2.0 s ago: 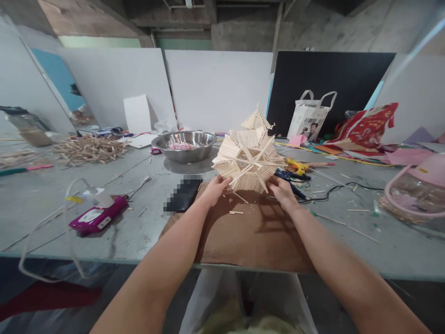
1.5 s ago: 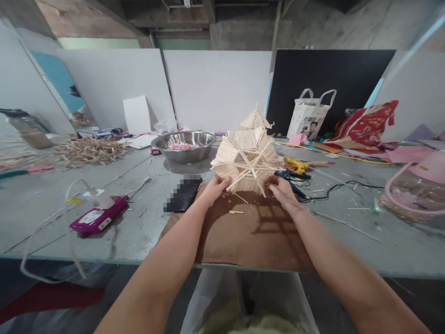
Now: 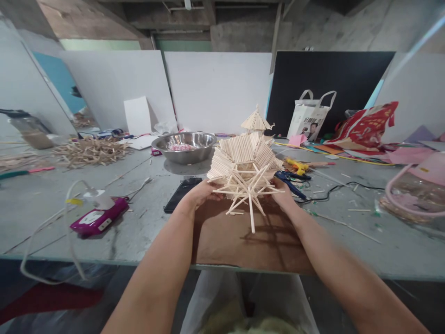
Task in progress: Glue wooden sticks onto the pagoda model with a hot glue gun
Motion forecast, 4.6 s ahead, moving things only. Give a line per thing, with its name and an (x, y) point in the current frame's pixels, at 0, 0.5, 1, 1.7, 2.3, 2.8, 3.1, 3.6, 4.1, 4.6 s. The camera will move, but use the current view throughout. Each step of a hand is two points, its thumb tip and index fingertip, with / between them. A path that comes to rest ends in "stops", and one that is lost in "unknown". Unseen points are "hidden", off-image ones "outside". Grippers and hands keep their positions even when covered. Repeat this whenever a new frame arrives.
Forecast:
wooden stick pagoda model: (245, 171) (247, 167) (244, 166) (244, 162) stops
thin wooden stick: hidden hidden hidden hidden hidden (278, 199) (284, 184) (249, 207) (252, 202) (253, 204)
left hand: (225, 192)/(227, 187) (230, 183)/(229, 182) (228, 182)/(226, 179) (225, 177)/(224, 173) (207, 164)/(204, 169) (208, 165)/(208, 172) (213, 176)/(212, 185) (251, 209)/(251, 210) (244, 201)/(242, 202) (244, 204)/(241, 202)

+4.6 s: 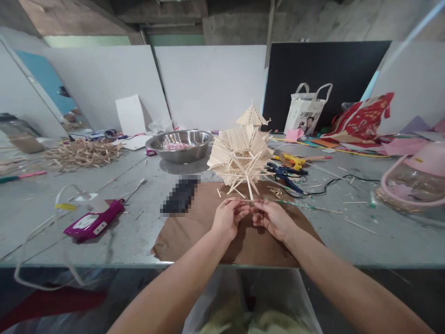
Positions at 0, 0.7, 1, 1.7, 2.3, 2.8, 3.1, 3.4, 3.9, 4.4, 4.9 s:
thin wooden stick: (250, 201) (286, 190) hidden hidden hidden hidden hidden hidden hidden hidden hidden
thin wooden stick: hidden hidden hidden (280, 202) (253, 203) (248, 200) (248, 198) stops
left hand: (241, 201)/(239, 200) (239, 205)/(237, 198) (238, 206)/(236, 196) (249, 208)/(247, 202) (242, 201)/(243, 199) (239, 198)/(241, 196) (239, 197)/(241, 195) (239, 195)/(241, 195) stops
right hand: (254, 203)/(255, 203) (292, 187)/(287, 188) (288, 190)/(283, 190) (292, 205)/(292, 212) (256, 206)/(257, 205) (253, 202)/(254, 198) stops

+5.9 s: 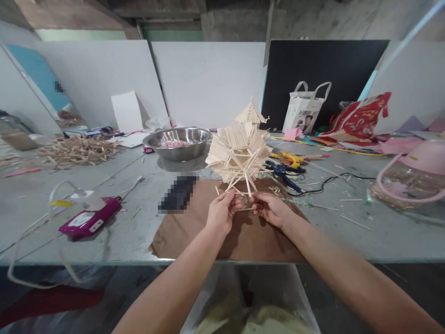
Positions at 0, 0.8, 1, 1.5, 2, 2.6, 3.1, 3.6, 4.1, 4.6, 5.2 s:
thin wooden stick: (244, 194) (260, 205) (258, 207) (261, 214) (261, 216) (263, 217) (264, 215) (262, 217) (263, 218) (260, 214) (242, 206)
blue-handled cutters: (280, 172) (280, 172) (280, 172) (280, 172) (280, 172) (274, 166) (285, 164) (304, 160) (340, 152) (325, 162) (325, 169)
left hand: (235, 192)/(236, 192) (254, 210)/(254, 210) (254, 210)/(252, 214) (256, 215)/(253, 219) (257, 217)/(254, 220) (257, 218)/(255, 221) (261, 219)/(253, 222) (259, 220)/(251, 221) (252, 219)/(255, 217) (252, 212)/(255, 207) (248, 189)/(250, 181)
right hand: (254, 196)/(253, 196) (265, 201)/(267, 208) (296, 178)/(293, 180) (327, 203)/(326, 206) (310, 194)/(307, 196) (273, 170)/(276, 169) unknown

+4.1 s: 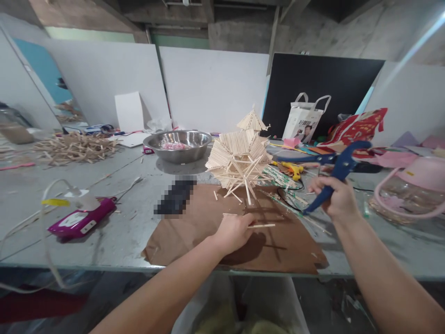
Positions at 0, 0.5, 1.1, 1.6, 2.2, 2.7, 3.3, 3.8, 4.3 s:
thin wooden stick: (261, 226) (258, 222) (240, 213) (240, 213) (240, 213) (252, 222) (273, 206) (254, 205) (245, 198)
blue-handled cutters: (342, 165) (326, 174) (325, 181) (324, 181) (323, 181) (327, 180) (303, 188) (296, 187) (270, 194)
left hand: (250, 227)/(253, 225) (251, 220)/(253, 215) (246, 196)/(249, 188) (245, 190)/(247, 183) (245, 188)/(245, 183) (247, 223)/(250, 219) (271, 211)/(270, 211) (253, 209)/(245, 208) (239, 201)/(241, 203)
right hand: (319, 178)/(327, 177) (313, 187)/(322, 194) (313, 190)/(322, 197) (313, 191)/(320, 197) (312, 191)/(321, 199) (320, 195)/(324, 195) (301, 210)/(295, 204) (296, 188)/(288, 182) (280, 188)/(283, 193)

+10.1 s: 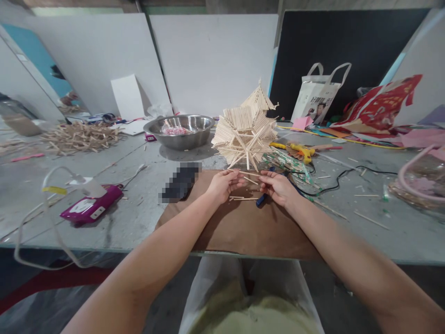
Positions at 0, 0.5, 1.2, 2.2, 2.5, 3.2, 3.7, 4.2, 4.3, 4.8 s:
thin wooden stick: (250, 173) (249, 172) (253, 180) (268, 198) (279, 189) (276, 185) (259, 180) (265, 185) (265, 185) (268, 188)
blue-handled cutters: (267, 186) (267, 186) (267, 186) (280, 175) (291, 159) (332, 159) (294, 178) (283, 184) stops
left hand: (239, 172)/(239, 172) (239, 171)/(239, 172) (244, 183)/(244, 184) (263, 201)/(256, 196) (277, 193)/(266, 200) (272, 191)/(270, 194) (257, 186)/(257, 192) (260, 190)/(263, 191) (261, 191)/(264, 192) (264, 194)/(266, 195)
right hand: (260, 178)/(263, 173) (260, 178)/(263, 172) (262, 180)/(263, 178) (295, 184)/(297, 186) (300, 177)/(302, 179) (312, 180)/(291, 171) (290, 190)/(288, 169) (286, 195)/(280, 175) (285, 196)/(278, 176) (282, 197)/(277, 180)

